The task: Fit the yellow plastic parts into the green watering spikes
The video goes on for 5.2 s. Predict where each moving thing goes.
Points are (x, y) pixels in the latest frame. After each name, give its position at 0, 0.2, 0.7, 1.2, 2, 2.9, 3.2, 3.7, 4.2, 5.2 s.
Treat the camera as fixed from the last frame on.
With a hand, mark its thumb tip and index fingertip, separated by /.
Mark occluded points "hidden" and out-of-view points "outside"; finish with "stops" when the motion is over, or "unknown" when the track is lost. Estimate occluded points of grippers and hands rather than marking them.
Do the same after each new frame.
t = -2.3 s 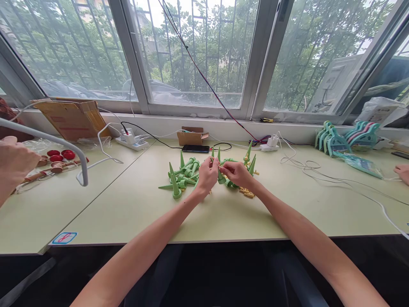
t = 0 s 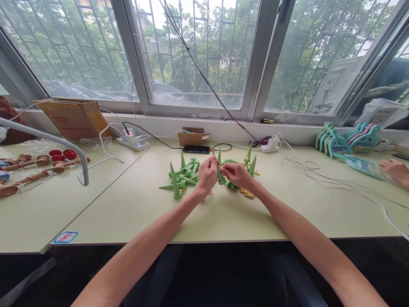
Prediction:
right hand: (221, 170)/(228, 176) (221, 170)/(228, 177) (221, 170)/(230, 176) (221, 170)/(230, 176) (221, 170)/(229, 177) (224, 164)/(223, 169) (225, 165)/(220, 163) (222, 165)/(226, 170) (224, 164)/(225, 169) (223, 165)/(229, 173)

